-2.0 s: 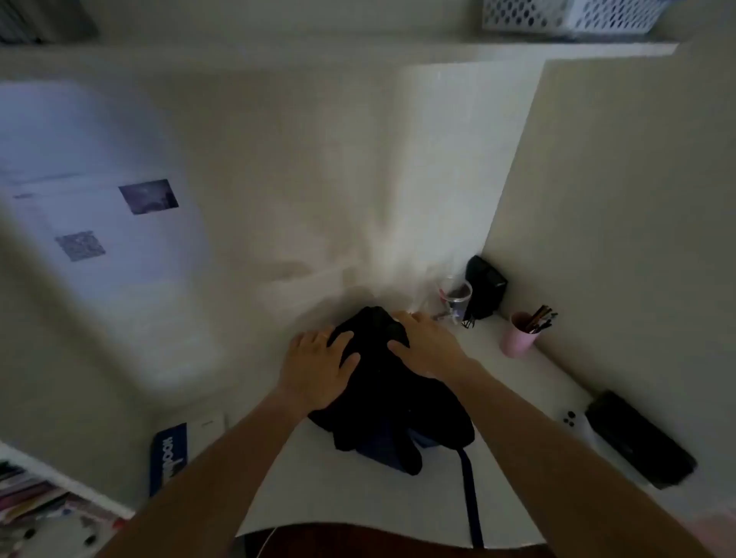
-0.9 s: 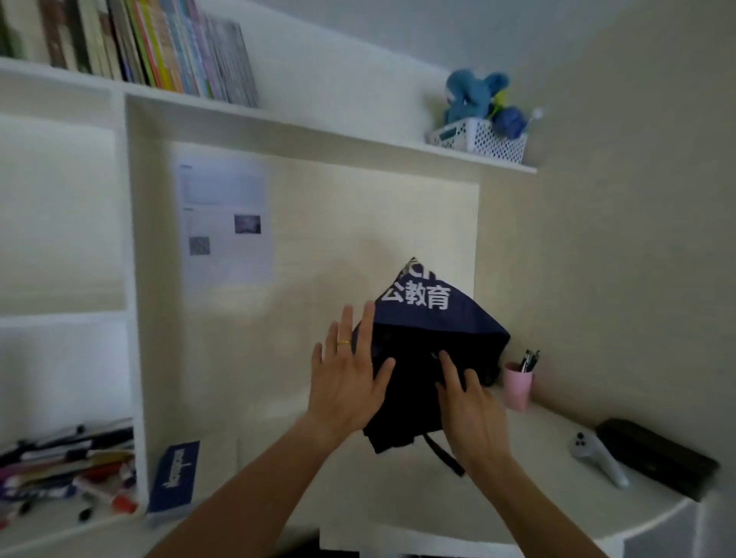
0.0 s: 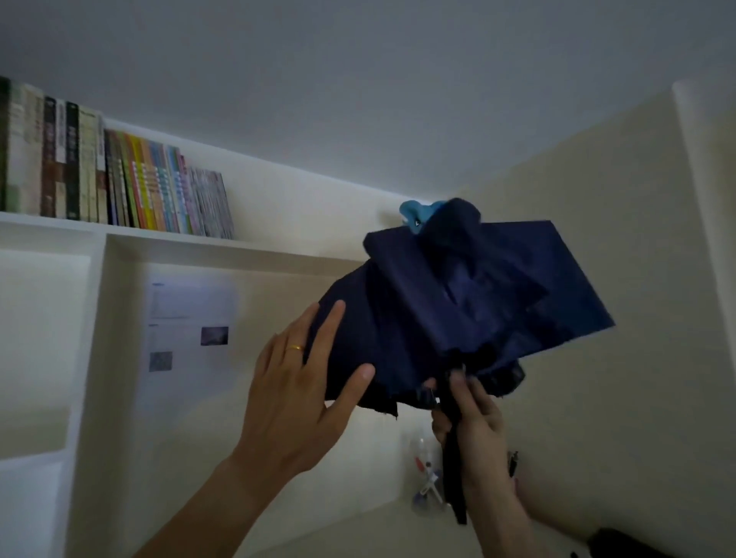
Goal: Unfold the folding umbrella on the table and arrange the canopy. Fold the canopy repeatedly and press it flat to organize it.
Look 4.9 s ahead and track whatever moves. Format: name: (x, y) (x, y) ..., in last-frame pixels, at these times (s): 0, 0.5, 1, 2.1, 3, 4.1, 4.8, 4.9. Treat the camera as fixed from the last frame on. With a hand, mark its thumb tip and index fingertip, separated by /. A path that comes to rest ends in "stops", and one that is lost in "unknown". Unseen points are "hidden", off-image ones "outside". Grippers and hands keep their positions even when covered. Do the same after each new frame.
navy blue folding umbrella: (449, 308) (440, 313) (395, 383) (305, 551) (299, 519) outside outside outside
left hand: (363, 366)/(336, 303) (331, 359)/(310, 323) (299, 387)/(295, 392) (302, 457)/(302, 464) (338, 530)/(335, 525) outside outside outside
right hand: (458, 375)/(452, 390) (463, 381)/(446, 382) (428, 434)/(407, 436) outside (330, 515)/(330, 542) outside outside outside

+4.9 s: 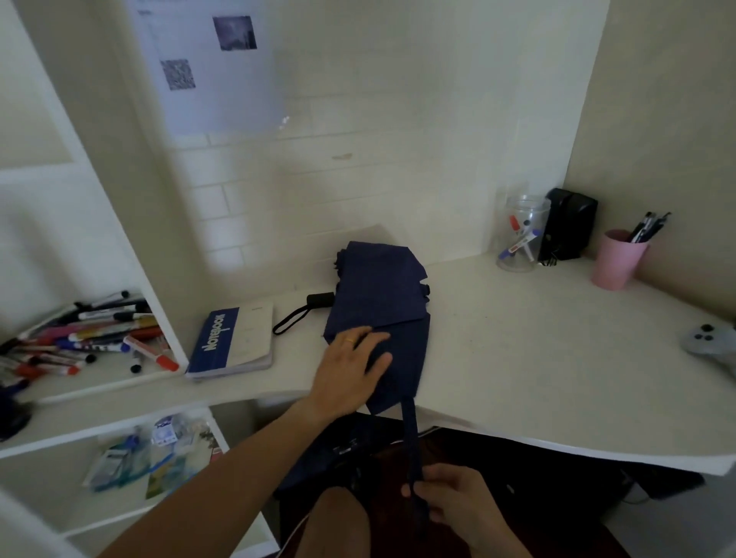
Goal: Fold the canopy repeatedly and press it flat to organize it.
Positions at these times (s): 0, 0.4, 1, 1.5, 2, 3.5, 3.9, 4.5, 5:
navy blue folding umbrella: (382, 313) (372, 310) (365, 310) (374, 310) (377, 307) (373, 316) (372, 322) stops
left hand: (387, 353)/(386, 334) (373, 363)/(379, 336) (333, 373)/(340, 339) (354, 264)/(346, 280) (361, 270)/(360, 277) (346, 351)/(352, 346) (348, 360)/(352, 354) (349, 338)/(352, 328) (355, 372)/(355, 350)
right hand: (411, 493)/(408, 486) (412, 395)/(412, 394) (382, 367)/(386, 340) (410, 272)/(422, 267) (416, 273)/(414, 276) (410, 341)/(417, 336) (412, 349)/(414, 344) (410, 359)/(408, 346) (404, 369)/(401, 341)

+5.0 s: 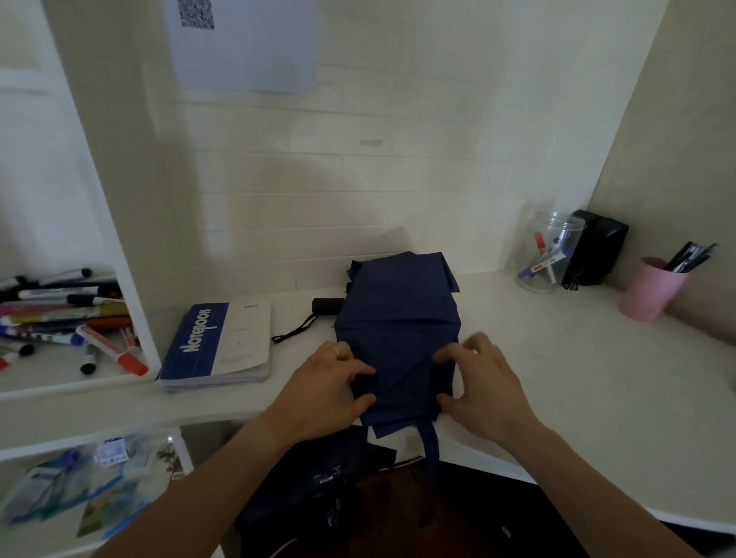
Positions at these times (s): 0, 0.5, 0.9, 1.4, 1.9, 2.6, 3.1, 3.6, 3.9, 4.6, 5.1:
left hand: (378, 394)/(376, 367) (369, 399)/(389, 368) (394, 400)/(390, 372) (388, 403)/(390, 353) (389, 403)/(390, 352) (377, 331)/(358, 319) (369, 387)/(375, 347) (391, 417)/(375, 350) (390, 366)/(378, 339) (409, 407)/(417, 371) (393, 425)/(401, 372)
right hand: (438, 396)/(433, 359) (428, 407)/(422, 360) (437, 388)/(426, 363) (416, 399)/(411, 356) (433, 287)/(438, 279) (448, 383)/(454, 341) (461, 390)/(451, 378) (464, 402)/(457, 398) (460, 405)/(456, 405) (461, 417)/(447, 415) (432, 410)/(415, 365)

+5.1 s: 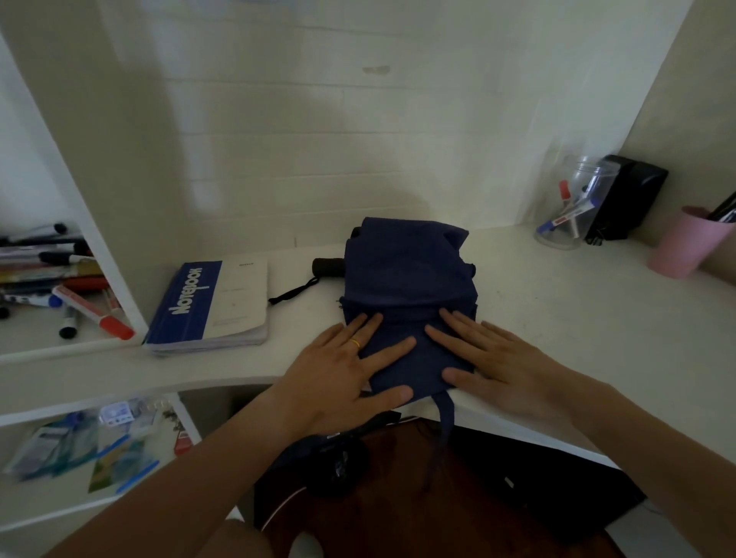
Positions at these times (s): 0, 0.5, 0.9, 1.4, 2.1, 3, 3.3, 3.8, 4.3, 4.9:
navy blue folding umbrella: (409, 299) (409, 301) (406, 296) (416, 311) (420, 318) (420, 324) (419, 320) (419, 325) (423, 329) (422, 312)
left hand: (403, 391)/(412, 334) (397, 375)/(400, 324) (397, 376)/(398, 326) (393, 366)/(377, 319) (394, 370)/(385, 311) (353, 362)/(363, 352) (377, 308)/(392, 325) (379, 332)/(379, 358) (386, 369)/(388, 310) (390, 405)/(410, 334)
right hand: (447, 375)/(428, 327) (450, 241)/(457, 255) (466, 245)/(468, 243) (460, 360)/(461, 316) (469, 346)/(471, 322) (466, 373)/(457, 360) (473, 369)/(470, 370) (472, 386)/(466, 382) (478, 403)/(471, 400) (440, 383)/(424, 331)

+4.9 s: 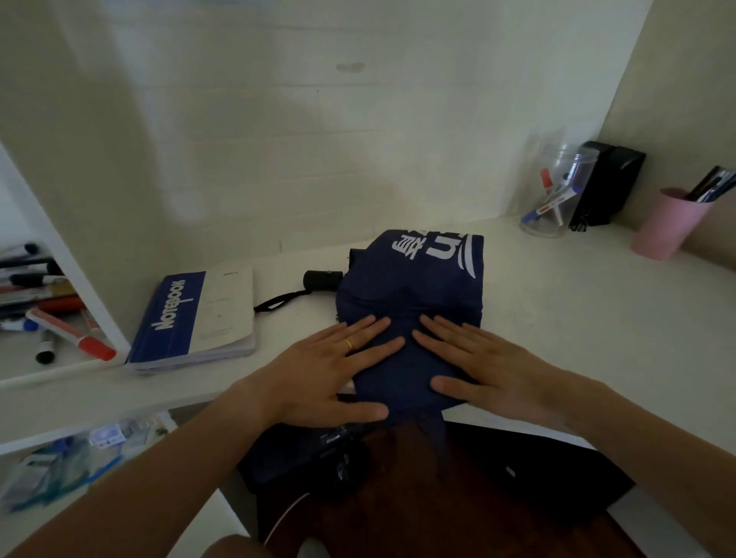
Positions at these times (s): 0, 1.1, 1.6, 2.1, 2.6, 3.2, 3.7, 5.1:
navy blue folding umbrella: (412, 311) (407, 295) (411, 312) (415, 311) (414, 312) (412, 312) (413, 311) (405, 322)
left hand: (385, 407)/(401, 334) (386, 365)/(408, 333) (384, 360)/(362, 316) (376, 356)/(382, 314) (366, 359)/(369, 320) (355, 349)/(356, 333) (379, 349)/(370, 340) (358, 368)/(355, 344)
right hand: (434, 381)/(415, 330) (456, 240)/(460, 237) (464, 353)/(471, 300) (468, 350)/(463, 325) (478, 351)/(469, 330) (477, 363)/(475, 360) (480, 351)/(465, 336) (420, 358)/(413, 311)

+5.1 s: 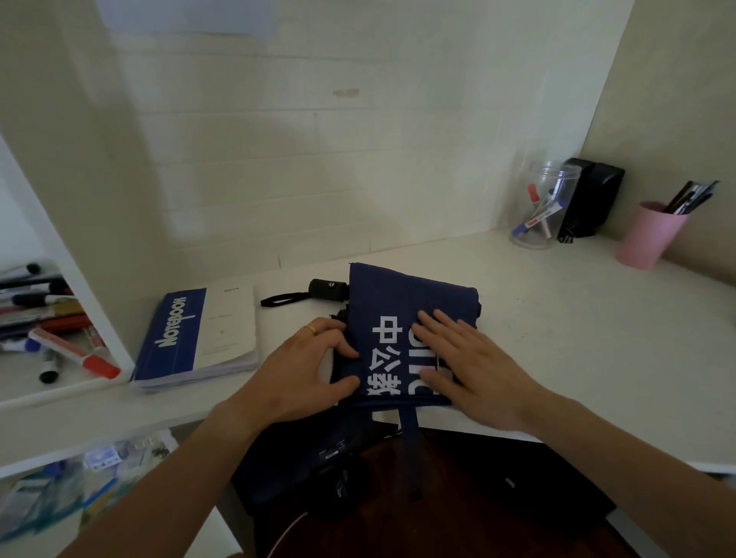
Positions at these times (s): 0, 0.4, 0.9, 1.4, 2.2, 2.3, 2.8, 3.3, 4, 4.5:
navy blue folding umbrella: (405, 334) (410, 326) (405, 319) (407, 317) (401, 305) (402, 310) (398, 316) (402, 320) (403, 326) (401, 326)
left hand: (360, 379)/(356, 356) (405, 359)/(415, 323) (398, 358)/(404, 315) (400, 356)/(416, 325) (400, 360)/(411, 328) (399, 359)/(411, 328) (388, 361)/(388, 343) (360, 336)/(353, 311) (367, 337)/(360, 328) (396, 371)/(407, 331)
right hand: (420, 368)/(412, 323) (422, 379)/(413, 331) (429, 267)/(429, 261) (427, 273)/(427, 272) (428, 297)/(440, 250) (430, 297)/(440, 245) (441, 347)/(425, 325) (445, 370)/(430, 354) (457, 384)/(440, 382) (417, 316)/(399, 303)

